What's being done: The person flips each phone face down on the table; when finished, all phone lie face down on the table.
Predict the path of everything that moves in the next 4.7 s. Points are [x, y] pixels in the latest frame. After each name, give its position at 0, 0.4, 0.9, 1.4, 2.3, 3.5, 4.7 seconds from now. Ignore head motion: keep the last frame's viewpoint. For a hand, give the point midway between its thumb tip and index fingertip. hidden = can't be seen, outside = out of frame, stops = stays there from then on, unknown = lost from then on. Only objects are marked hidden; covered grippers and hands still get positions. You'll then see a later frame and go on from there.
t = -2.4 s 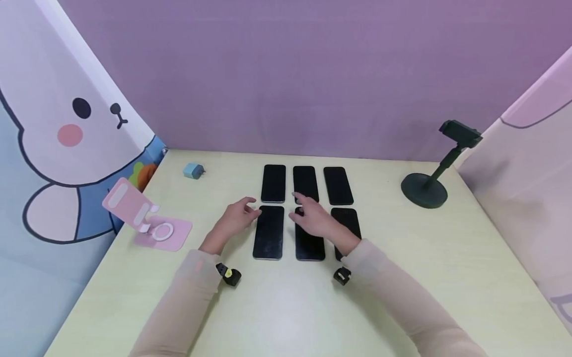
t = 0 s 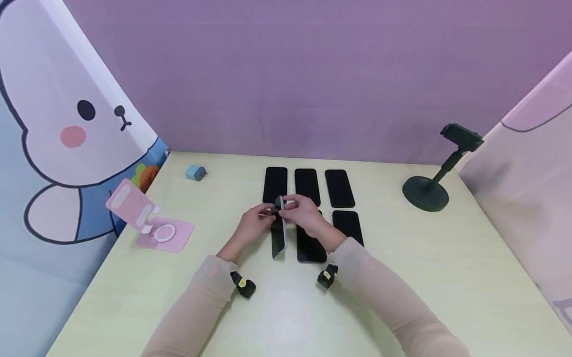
pale lavender smartphone: [280, 228] [279, 226] [276, 226] [272, 228] [267, 233] stops
left hand: [273, 212] [275, 205] [272, 204] [268, 201] [259, 214] [282, 212] [300, 219]
right hand: [279, 206] [279, 204] [275, 204] [272, 210] [273, 215] [299, 214] [316, 220]

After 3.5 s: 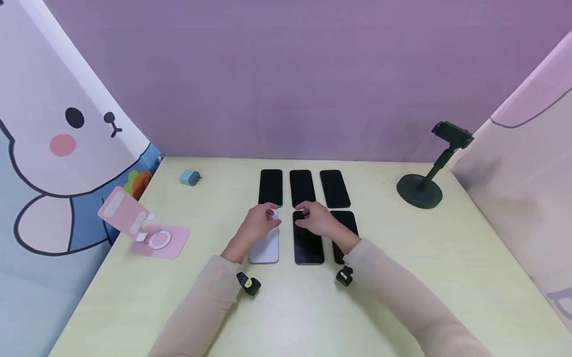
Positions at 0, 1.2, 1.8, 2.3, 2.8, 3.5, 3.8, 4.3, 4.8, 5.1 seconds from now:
left hand: [278, 215] [296, 221] [295, 222] [300, 221] [305, 216] [306, 209] [306, 209] [302, 206] [299, 207] [296, 212]
right hand: [295, 216] [313, 221] [313, 220] [313, 213] [311, 209] [310, 208] [310, 208] [305, 210] [304, 218] [306, 218]

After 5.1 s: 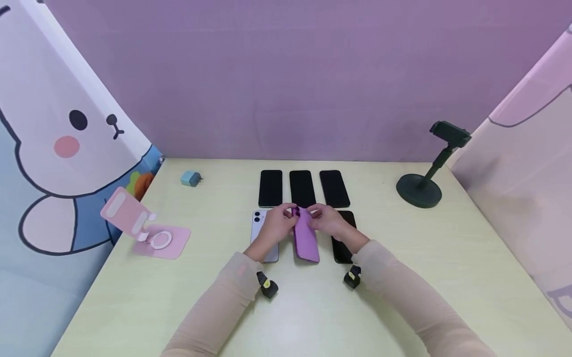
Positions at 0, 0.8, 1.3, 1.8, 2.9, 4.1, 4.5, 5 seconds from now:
left hand: [295, 211] [294, 218] [292, 219] [305, 215] [333, 220] [339, 217] [344, 212] [344, 209]
right hand: [306, 217] [308, 219] [308, 220] [327, 214] [349, 221] [350, 209] stops

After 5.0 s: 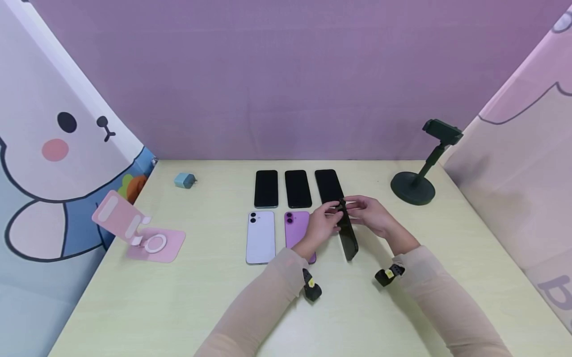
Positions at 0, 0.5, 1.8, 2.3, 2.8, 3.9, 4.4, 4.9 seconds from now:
left hand: [340, 208] [339, 207] [332, 216] [330, 211] [327, 194] [325, 197] [326, 197] [331, 195]
right hand: [346, 206] [344, 205] [345, 219] [345, 215] [343, 194] [342, 196] [343, 190] [343, 185]

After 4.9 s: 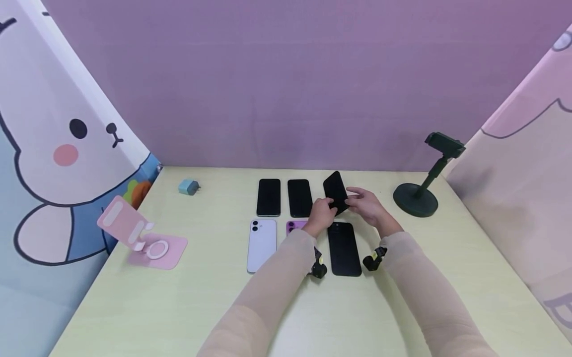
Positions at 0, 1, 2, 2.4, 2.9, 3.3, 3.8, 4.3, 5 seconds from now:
left hand: [333, 204] [340, 195] [338, 196] [333, 200] [330, 203] [329, 204] [327, 206] [318, 200] [292, 203]
right hand: [345, 195] [344, 194] [340, 201] [342, 205] [342, 207] [343, 206] [343, 207] [335, 199] [308, 205]

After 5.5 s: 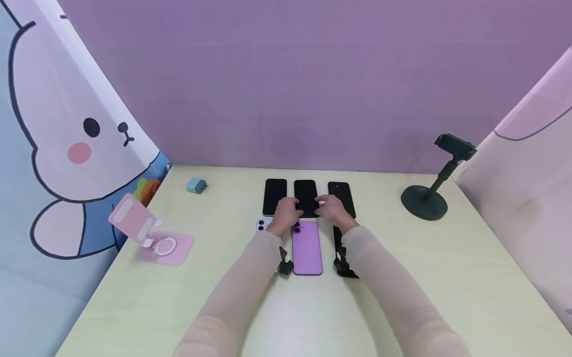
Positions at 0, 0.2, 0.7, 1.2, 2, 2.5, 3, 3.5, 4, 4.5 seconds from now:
left hand: [299, 206] [299, 206] [299, 206] [303, 203] [310, 196] [311, 194] [307, 193] [302, 196] [298, 202] [297, 207]
right hand: [314, 205] [315, 206] [314, 204] [314, 197] [316, 194] [315, 194] [311, 198] [310, 203] stops

